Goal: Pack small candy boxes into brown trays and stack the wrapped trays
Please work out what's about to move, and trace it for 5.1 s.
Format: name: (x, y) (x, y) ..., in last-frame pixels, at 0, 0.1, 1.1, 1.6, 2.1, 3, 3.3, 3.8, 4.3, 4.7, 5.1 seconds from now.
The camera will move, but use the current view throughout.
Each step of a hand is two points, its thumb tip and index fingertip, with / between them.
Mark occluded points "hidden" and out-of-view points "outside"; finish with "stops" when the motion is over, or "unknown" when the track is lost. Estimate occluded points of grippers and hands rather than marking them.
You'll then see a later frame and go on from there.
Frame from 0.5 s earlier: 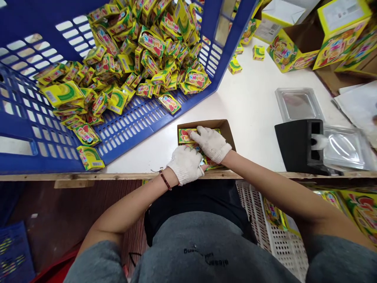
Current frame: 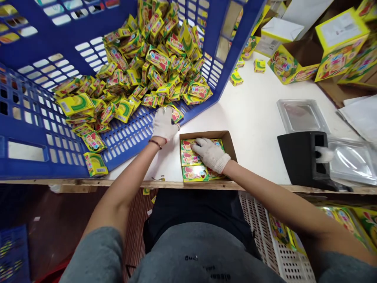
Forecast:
yellow candy box: (174, 114) (174, 114) (217, 168) (215, 164) (218, 158) stops
yellow candy box: hidden hidden hidden hidden (148, 98) (198, 158) (193, 159) stops
yellow candy box: hidden hidden hidden hidden hidden (165, 110) (165, 110) (172, 109) (213, 132) (217, 133) (216, 145)
left hand: (177, 125)/(173, 114) (178, 124)/(172, 111) (209, 162)/(207, 162) (209, 173)/(198, 174) (162, 101)/(152, 98) (196, 156)/(200, 157) (195, 149)/(197, 152) (172, 115)/(166, 110) (215, 142)/(203, 140) (217, 145)/(215, 140) (210, 167)/(206, 155)
right hand: (198, 151)/(191, 148) (198, 151)/(191, 148) (225, 166)/(218, 163) (227, 181)/(211, 167) (217, 175)/(211, 169) (226, 156)/(218, 153) (217, 160)/(215, 161) (218, 159)/(216, 162) (215, 132)/(215, 127) (214, 143)/(214, 122) (220, 140)/(216, 142)

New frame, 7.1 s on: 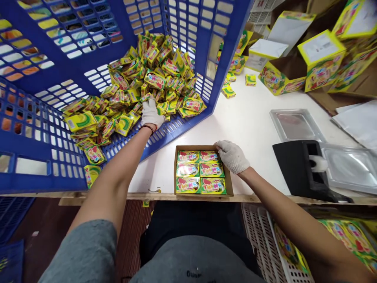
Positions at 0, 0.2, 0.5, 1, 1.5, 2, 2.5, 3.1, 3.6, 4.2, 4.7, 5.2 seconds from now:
yellow candy box: (148, 99) (155, 110) (175, 145) (189, 186) stops
yellow candy box: (124, 124) (124, 124) (124, 124) (130, 123) (140, 131) (195, 166) (187, 169) stops
yellow candy box: hidden hidden hidden hidden hidden (133, 126) (145, 132) (187, 156) (183, 156) (188, 156) stops
right hand: (218, 147)/(212, 149) (219, 147)/(214, 148) (195, 152)/(193, 140) (195, 184)/(192, 181) (189, 168)/(185, 163) (201, 161)/(198, 161) (191, 156)/(191, 149) (194, 153)/(194, 151) (190, 158)/(189, 158) (186, 172)/(182, 161) (197, 171)/(198, 170) (201, 182)/(203, 181)

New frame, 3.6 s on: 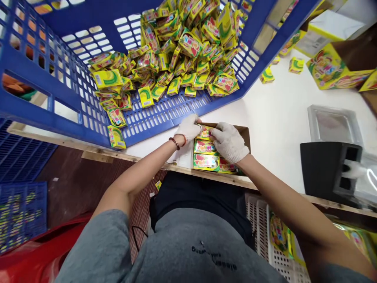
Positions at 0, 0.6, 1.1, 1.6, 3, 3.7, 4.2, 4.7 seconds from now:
yellow candy box: (117, 137) (117, 137) (117, 137) (117, 137) (238, 163) (227, 166) (230, 165) (230, 165)
yellow candy box: hidden hidden hidden hidden hidden (164, 89) (174, 77) (191, 98)
left hand: (202, 129)/(202, 125) (198, 134)/(200, 128) (202, 132)/(202, 128) (200, 146)/(199, 140) unknown
right hand: (210, 136)/(207, 136) (203, 149)/(200, 138) (215, 151)/(216, 150) (216, 162)/(220, 161) (243, 154)/(237, 153) (226, 165)/(219, 163) (218, 163)/(216, 166) unknown

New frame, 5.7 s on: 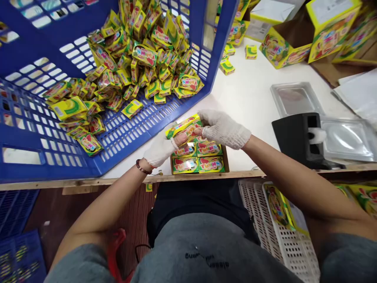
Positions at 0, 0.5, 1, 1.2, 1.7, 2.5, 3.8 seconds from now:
yellow candy box: (184, 128) (210, 113) (207, 134) stops
yellow candy box: (189, 83) (189, 83) (189, 83) (189, 83) (189, 83) (194, 78) (171, 112)
left hand: (187, 134)/(182, 128) (210, 134)/(201, 135) (198, 153)/(195, 149) (212, 151)/(214, 141) (212, 151)/(213, 139) (198, 89)/(198, 80) (175, 133)/(160, 111)
right hand: (192, 130)/(192, 126) (210, 120)/(204, 111) (202, 130)/(200, 132) (217, 118)/(211, 114) (217, 123)/(208, 127) (214, 120)/(206, 131) (201, 120)/(200, 116)

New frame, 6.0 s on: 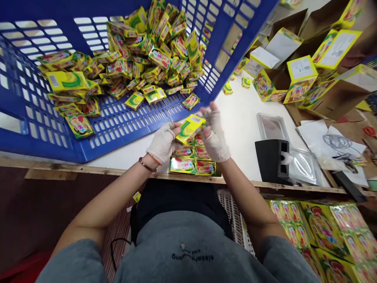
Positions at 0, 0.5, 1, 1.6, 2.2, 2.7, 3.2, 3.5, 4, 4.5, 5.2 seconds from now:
yellow candy box: (190, 129) (181, 150) stops
yellow candy box: (155, 95) (155, 95) (169, 107) (181, 139) stops
yellow candy box: (135, 100) (135, 100) (135, 100) (135, 100) (131, 98) (182, 142) (208, 161) (199, 168) (201, 166) stops
yellow candy box: (191, 101) (191, 101) (191, 101) (191, 101) (191, 101) (191, 101) (191, 101) (193, 101) (209, 107) (199, 151) (201, 151)
yellow candy box: hidden hidden hidden hidden hidden hidden hidden hidden (151, 90) (151, 90) (179, 105)
left hand: (185, 127)/(181, 129) (161, 114)/(159, 110) (167, 108)/(166, 107) (177, 135)/(177, 136) (150, 109)/(144, 100) unknown
right hand: (187, 130)/(187, 118) (178, 146)/(177, 147) (187, 137)/(186, 127) (184, 138)/(183, 132) (172, 155)/(173, 136) (186, 141)/(177, 128) (205, 157)/(203, 160) (192, 164)/(193, 160) (208, 142)/(214, 123) (202, 142)/(199, 144) (200, 141)/(200, 130)

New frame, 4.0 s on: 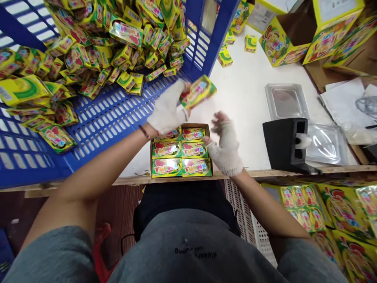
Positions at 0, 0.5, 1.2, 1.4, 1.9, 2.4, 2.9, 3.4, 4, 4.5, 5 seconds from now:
yellow candy box: (198, 92) (192, 149) (193, 150) (193, 150) (193, 150) hidden hidden hidden hidden hidden hidden
yellow candy box: (125, 81) (125, 81) (158, 97) (190, 125) (193, 137) stops
yellow candy box: (136, 84) (136, 84) (136, 84) (136, 84) (136, 84) (139, 91) (161, 153) (165, 171) stops
yellow candy box: (57, 138) (57, 138) (57, 138) (57, 138) (57, 138) (57, 138) (57, 138) (62, 144) (84, 133) (170, 145) (165, 153)
yellow candy box: hidden hidden hidden hidden hidden hidden hidden hidden hidden (71, 130) (102, 128)
left hand: (187, 110)/(191, 91) (162, 111)/(160, 102) (147, 91)/(146, 92) (179, 120)/(179, 117) (165, 110)/(165, 104) (144, 97)/(140, 94) (154, 138)/(163, 146) (86, 140)/(69, 130) (94, 132)/(72, 119) (117, 125)/(109, 111) (86, 117)/(101, 118)
right hand: (200, 138)/(206, 114) (195, 137)/(192, 139) (192, 138)/(190, 124) (196, 121)/(191, 112) (188, 135)/(186, 123) (180, 151)/(183, 127) (174, 150)/(172, 130) (164, 173)/(159, 162) (173, 158)/(166, 144) (170, 139)/(164, 135) (160, 152)/(155, 142)

